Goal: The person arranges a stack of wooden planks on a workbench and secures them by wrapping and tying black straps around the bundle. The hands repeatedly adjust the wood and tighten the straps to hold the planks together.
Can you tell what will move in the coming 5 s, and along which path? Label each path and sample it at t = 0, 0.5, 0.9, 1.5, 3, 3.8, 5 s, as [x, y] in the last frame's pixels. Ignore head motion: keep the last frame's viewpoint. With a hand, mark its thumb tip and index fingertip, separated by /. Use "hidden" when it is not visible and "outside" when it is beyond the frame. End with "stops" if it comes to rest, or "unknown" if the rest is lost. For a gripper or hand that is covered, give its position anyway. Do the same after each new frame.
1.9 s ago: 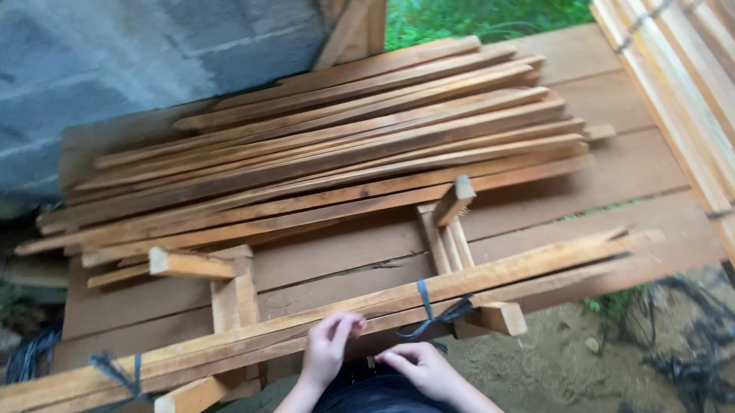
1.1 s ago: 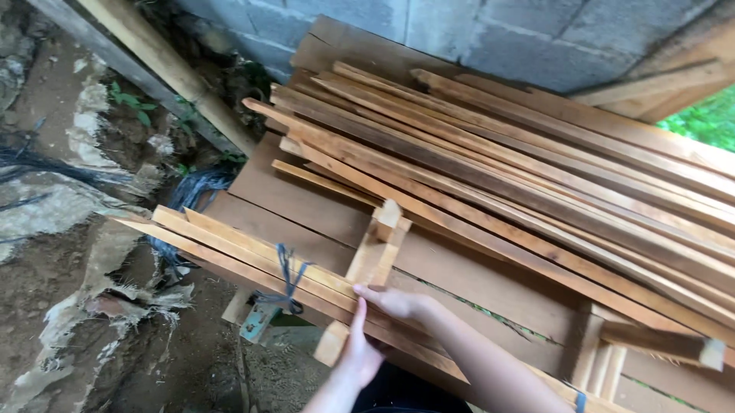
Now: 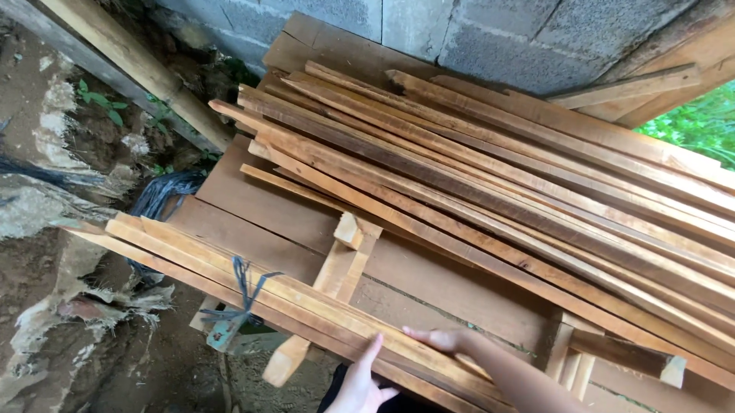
bundle of wooden planks tied with black straps: [390, 353] [399, 342] [411, 339] [411, 326] [439, 338] [408, 336] [408, 336]
left hand: [375, 335]/[375, 341] [388, 331]/[384, 338] [388, 341]/[393, 334] [387, 332]/[390, 344] [582, 377]/[546, 336] [416, 368]/[440, 317] [452, 395]/[451, 339]
right hand: [405, 329]/[414, 340] [416, 314]/[431, 320] [419, 332]/[450, 321] [445, 312]/[454, 301] [548, 385]/[513, 374] [502, 355]/[517, 342] [451, 313]/[463, 309]

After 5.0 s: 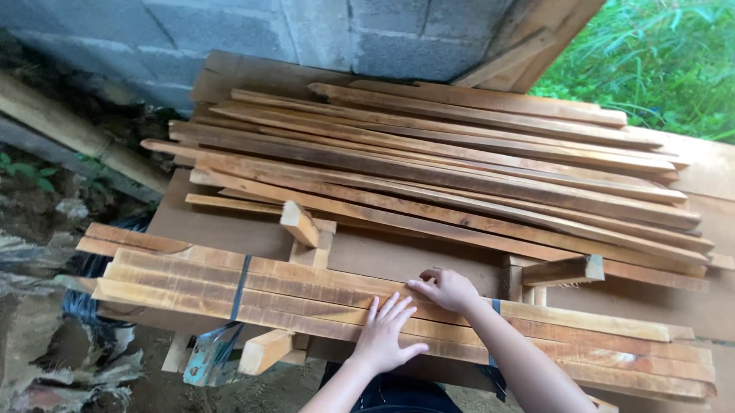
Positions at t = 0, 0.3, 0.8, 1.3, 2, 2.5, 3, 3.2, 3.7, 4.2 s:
bundle of wooden planks tied with black straps: [370, 312] [370, 312] [344, 320] [315, 323] [304, 322] [340, 312] [366, 318] [373, 316] [366, 313] [361, 329]
left hand: [423, 358]/[414, 308] [365, 346]/[361, 312] [190, 309]/[206, 331] [189, 320]/[211, 323] [194, 319]/[220, 314] [223, 353]/[239, 351] [354, 352]/[361, 349] [356, 352]/[366, 343] [351, 343]/[357, 329] [406, 382]/[406, 392]
right hand: [411, 286]/[423, 283] [340, 293]/[345, 285] [219, 278]/[247, 266] [211, 281]/[251, 268] [211, 282]/[240, 280] [305, 278]/[313, 265] [381, 294]/[404, 290] [385, 300]/[408, 287] [380, 344]/[410, 308] [393, 342]/[408, 310]

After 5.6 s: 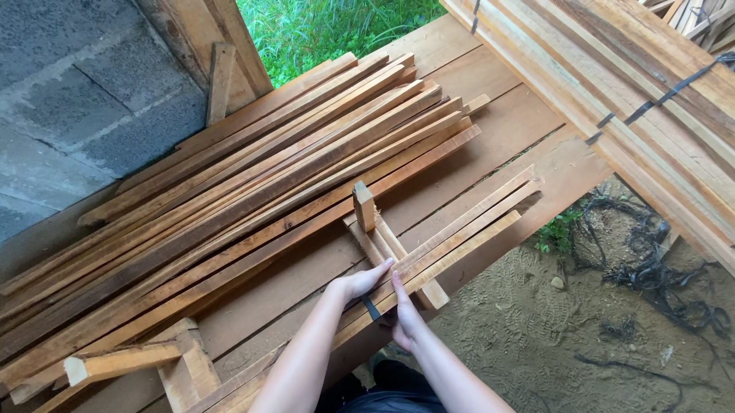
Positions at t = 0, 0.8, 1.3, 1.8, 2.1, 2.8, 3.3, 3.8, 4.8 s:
bundle of wooden planks tied with black straps: [281, 367] [277, 371] [237, 391] [239, 386] [239, 388] outside outside outside [262, 385]
left hand: [393, 259]/[382, 269] [386, 290]/[377, 276] [289, 386]/[267, 339] [287, 382]/[272, 346] [290, 384]/[272, 348] outside outside outside [256, 377]/[290, 369]
right hand: [398, 273]/[389, 282] [395, 291]/[384, 301] [311, 373]/[292, 323] [314, 366]/[308, 327] [310, 377]/[305, 325] outside outside outside [285, 338]/[316, 330]

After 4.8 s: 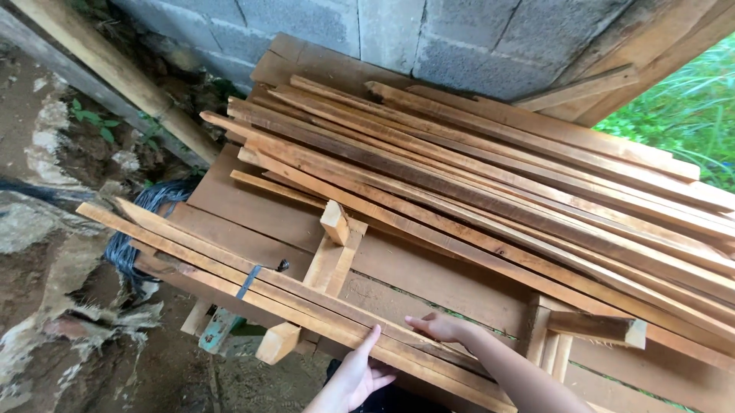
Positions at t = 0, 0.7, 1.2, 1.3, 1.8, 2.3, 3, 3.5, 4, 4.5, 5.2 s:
bundle of wooden planks tied with black straps: [373, 338] [373, 330] [390, 316] [397, 314] [399, 316] [405, 326] [437, 345] [417, 329] [406, 328] [405, 324] [405, 333]
left hand: [374, 327]/[382, 338] [382, 335]/[384, 343] [385, 334]/[391, 331] [383, 335]/[389, 330] [389, 365]/[379, 370] [549, 369]/[539, 341] [562, 365]/[530, 342] [495, 404]/[509, 346] [414, 373]/[434, 324] [414, 368]/[443, 334] [430, 350]/[421, 315]
right hand: [405, 320]/[416, 331] [396, 315]/[406, 332] [405, 303]/[426, 309] [405, 305]/[426, 308] [445, 315]/[446, 310] [497, 401]/[474, 394] [545, 389]/[514, 377] [490, 394]/[473, 402] [447, 315]/[459, 315] [429, 305]/[443, 315] [399, 300]/[407, 291]

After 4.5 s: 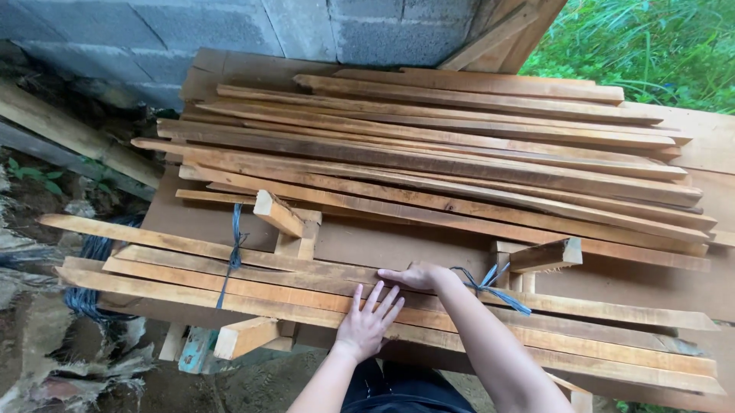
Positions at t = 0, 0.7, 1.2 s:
bundle of wooden planks tied with black straps: [362, 301] [352, 306] [331, 304]
left hand: [386, 340]/[402, 299] [376, 314]/[365, 286] [164, 304]/[154, 326]
right hand: [379, 276]/[402, 284] [348, 279]/[356, 269] [231, 279]/[259, 269]

